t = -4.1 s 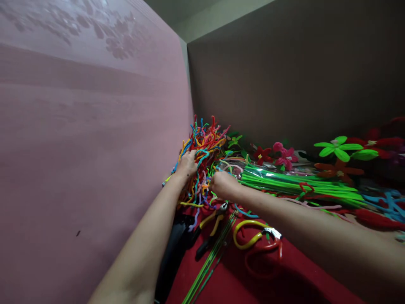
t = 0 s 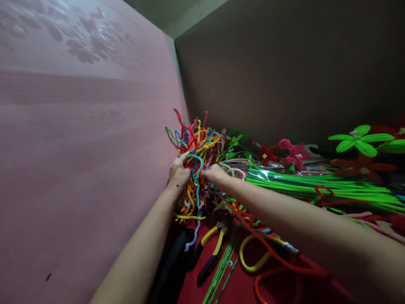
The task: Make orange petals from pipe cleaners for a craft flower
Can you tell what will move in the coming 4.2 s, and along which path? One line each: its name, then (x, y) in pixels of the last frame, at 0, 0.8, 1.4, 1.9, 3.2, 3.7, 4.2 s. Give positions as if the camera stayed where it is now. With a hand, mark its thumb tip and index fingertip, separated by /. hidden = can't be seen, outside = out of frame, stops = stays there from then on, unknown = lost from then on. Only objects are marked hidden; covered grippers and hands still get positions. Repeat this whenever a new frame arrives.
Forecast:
tangled bundle of multicolored pipe cleaners: hidden (197, 167) (194, 165) (194, 160) (193, 158) (193, 156) (190, 156)

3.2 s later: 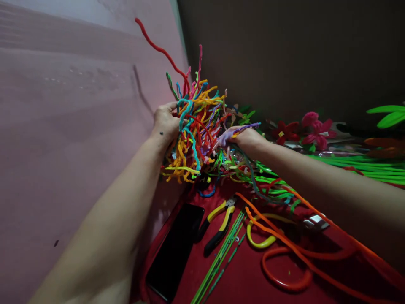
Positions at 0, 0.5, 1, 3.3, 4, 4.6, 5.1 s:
tangled bundle of multicolored pipe cleaners: (198, 133) (199, 132) (195, 132) (201, 147) (209, 145) (204, 145) (199, 145)
right hand: (226, 140)/(222, 139) (232, 128)/(231, 126) (230, 164)/(215, 161) (221, 168)/(210, 169) (263, 156)/(251, 154) (269, 144)/(255, 142) (271, 167)/(263, 167)

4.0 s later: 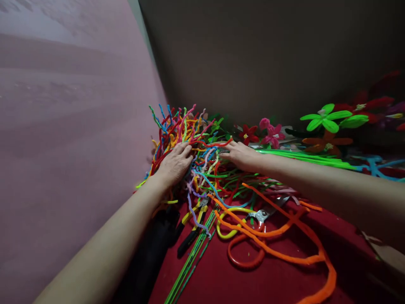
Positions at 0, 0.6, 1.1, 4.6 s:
tangled bundle of multicolored pipe cleaners: (180, 152) (177, 152) (172, 152) (197, 149)
left hand: (189, 160)/(194, 158) (198, 168)/(192, 161) (181, 164)/(181, 147) (211, 184)/(205, 168)
right hand: (229, 159)/(220, 157) (233, 148)/(222, 146) (236, 167)/(231, 168) unknown

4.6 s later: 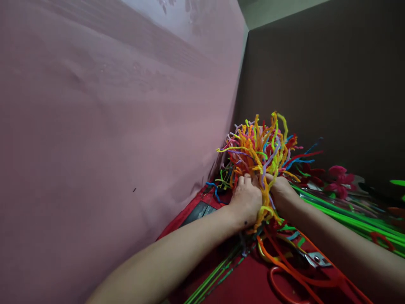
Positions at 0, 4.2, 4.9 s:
tangled bundle of multicolored pipe cleaners: (259, 160) (240, 169) (240, 169)
orange pipe cleaner: hidden (300, 169) outside
left hand: (265, 198)/(259, 181) outside (376, 242)/(359, 238)

